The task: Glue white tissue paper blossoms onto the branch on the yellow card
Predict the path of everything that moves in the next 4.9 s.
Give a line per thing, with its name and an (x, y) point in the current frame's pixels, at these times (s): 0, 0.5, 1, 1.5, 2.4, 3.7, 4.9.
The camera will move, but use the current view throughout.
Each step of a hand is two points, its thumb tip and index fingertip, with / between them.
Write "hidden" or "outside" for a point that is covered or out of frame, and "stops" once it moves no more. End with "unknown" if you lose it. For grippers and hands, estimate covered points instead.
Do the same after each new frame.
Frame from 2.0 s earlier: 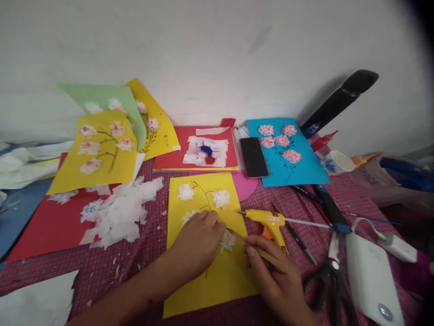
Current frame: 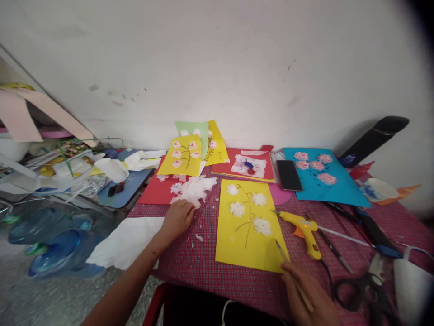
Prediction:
wooden pencil: (294, 276) (297, 279) (229, 223) (228, 222) (240, 241) (260, 270) (260, 270)
yellow hot glue gun: (303, 226) (303, 226) (303, 226) (303, 226) (303, 226) (303, 226) (292, 210)
small white tissue piece: (195, 205) (195, 210) (204, 223) (200, 217) (219, 230) (248, 198) (254, 213)
left hand: (194, 209)/(194, 213) (192, 211)/(189, 215) (200, 219)/(197, 223) (195, 216)/(196, 215) (223, 231)/(226, 234) (250, 198)/(250, 199) (254, 210)/(256, 213)
right hand: (286, 280)/(284, 267) (288, 283)/(285, 269) (222, 234)/(220, 226) (217, 225)/(221, 225) (237, 248)/(230, 239) (308, 240)/(311, 239) (290, 214)/(292, 222)

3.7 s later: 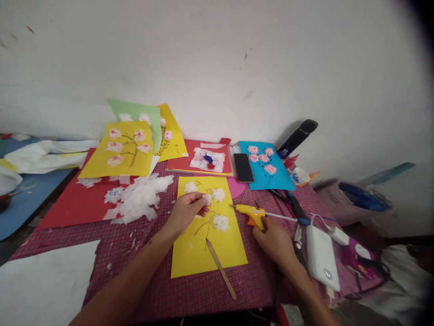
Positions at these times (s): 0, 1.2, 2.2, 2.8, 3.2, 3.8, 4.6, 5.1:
yellow hot glue gun: (254, 215) (245, 201) (241, 194) (240, 194) (239, 193) (241, 193) (234, 203) (249, 197)
small white tissue piece: (207, 199) (213, 213) stops
left hand: (209, 199)/(209, 200) (214, 211)/(216, 213) (215, 213)/(219, 216) (215, 213)/(218, 218) stops
right hand: (258, 228)/(260, 225) (245, 209)/(246, 215) (241, 206)/(247, 211) (239, 209)/(246, 214) (238, 207)/(245, 213) (239, 208)/(247, 215) (238, 218)/(241, 220) (248, 211)/(250, 215)

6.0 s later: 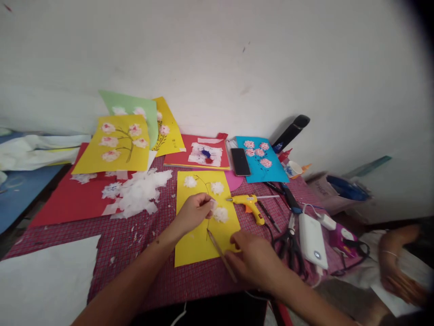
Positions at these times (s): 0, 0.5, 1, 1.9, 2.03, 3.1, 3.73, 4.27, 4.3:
wooden pencil: (222, 255) (233, 247) (244, 210) (233, 195) (233, 194) (229, 184) (226, 188) (224, 192) (224, 192)
small white tissue piece: (213, 206) (213, 206) (217, 211) (216, 207) (215, 206) (225, 198) (223, 203) (222, 207) (222, 207)
left hand: (215, 203)/(215, 207) (216, 204)/(215, 208) (219, 206)/(218, 210) (220, 213)/(220, 207) (220, 209)/(219, 208) (222, 199)/(220, 206) (220, 204)/(218, 211) (213, 202)/(216, 205) (212, 202)/(216, 203)
right hand: (232, 245)/(234, 242) (238, 256)/(231, 248) (243, 213)/(238, 211) (233, 190)/(233, 201) (232, 191)/(230, 198) (226, 185)/(230, 191) (225, 194)/(225, 198) (226, 197)/(221, 202) (226, 198)/(221, 202)

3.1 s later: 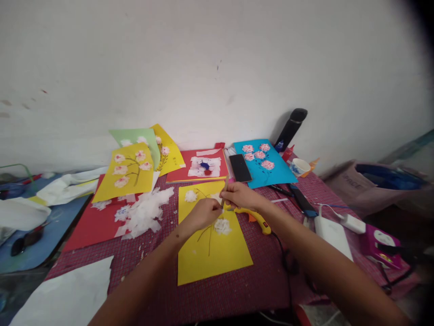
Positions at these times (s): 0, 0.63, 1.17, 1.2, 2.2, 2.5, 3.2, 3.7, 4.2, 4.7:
wooden pencil: (224, 195) (224, 198) (222, 203) (222, 203) (224, 204) (224, 205) (225, 207) (226, 207) (229, 203) (232, 199)
small white tissue piece: (222, 209) (222, 214) (221, 219) (221, 219) (223, 222) stops
left hand: (219, 211)/(218, 218) (219, 215)/(219, 223) (212, 215)/(216, 217) (211, 215)/(216, 215) (205, 238)/(209, 235) (211, 229)/(216, 222) (216, 226)/(218, 225) stops
right hand: (220, 196)/(225, 201) (222, 205)/(223, 209) (223, 209)/(219, 213) (223, 209)/(219, 213) (223, 209)/(220, 212) (222, 210)/(220, 213) (225, 207)/(225, 210) (226, 205)/(226, 207) (228, 202)/(227, 205) (231, 199)/(231, 203)

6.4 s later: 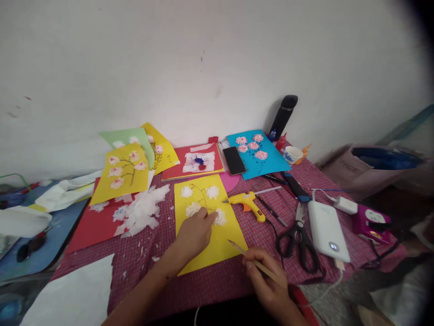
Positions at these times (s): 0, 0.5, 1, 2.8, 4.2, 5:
wooden pencil: (256, 263) (256, 263) (256, 260) (246, 258) (233, 233) (239, 259)
left hand: (207, 225)/(215, 215) (207, 232)/(214, 226) (214, 231)/(223, 222) (188, 247)/(186, 254) (185, 237)/(181, 242) (165, 228)/(168, 233)
right hand: (249, 264)/(245, 265) (249, 263)/(245, 264) (249, 261)/(245, 260) (243, 258)/(241, 255) (228, 231)/(224, 230) (235, 260)/(229, 251)

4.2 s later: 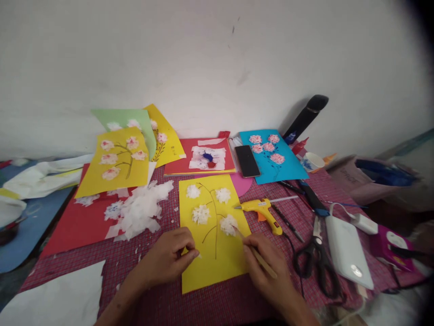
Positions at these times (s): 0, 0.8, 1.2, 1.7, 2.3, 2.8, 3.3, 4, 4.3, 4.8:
wooden pencil: (256, 253) (262, 285) (256, 286) (256, 286) (251, 281) (248, 270) stops
yellow hot glue gun: (262, 209) (262, 209) (262, 209) (262, 209) (262, 209) (262, 209) (274, 210) (255, 210) (252, 212) (250, 213)
small white tissue piece: hidden hidden hidden (151, 216) (163, 243) (218, 226) (220, 244) stops
left hand: (195, 250)/(190, 255) (172, 239)/(177, 246) (128, 232)/(130, 223) (149, 235)/(154, 229) (161, 244)/(160, 248) (215, 228)/(212, 230) (218, 245)/(215, 247) stops
right hand: (249, 249)/(244, 248) (256, 284)/(250, 273) (249, 287)/(243, 278) (248, 288)/(243, 279) (246, 283)/(240, 270) (270, 243)/(262, 229) (270, 224)/(269, 218) (254, 224)/(247, 219) (251, 224)/(245, 222) (249, 225)/(246, 225)

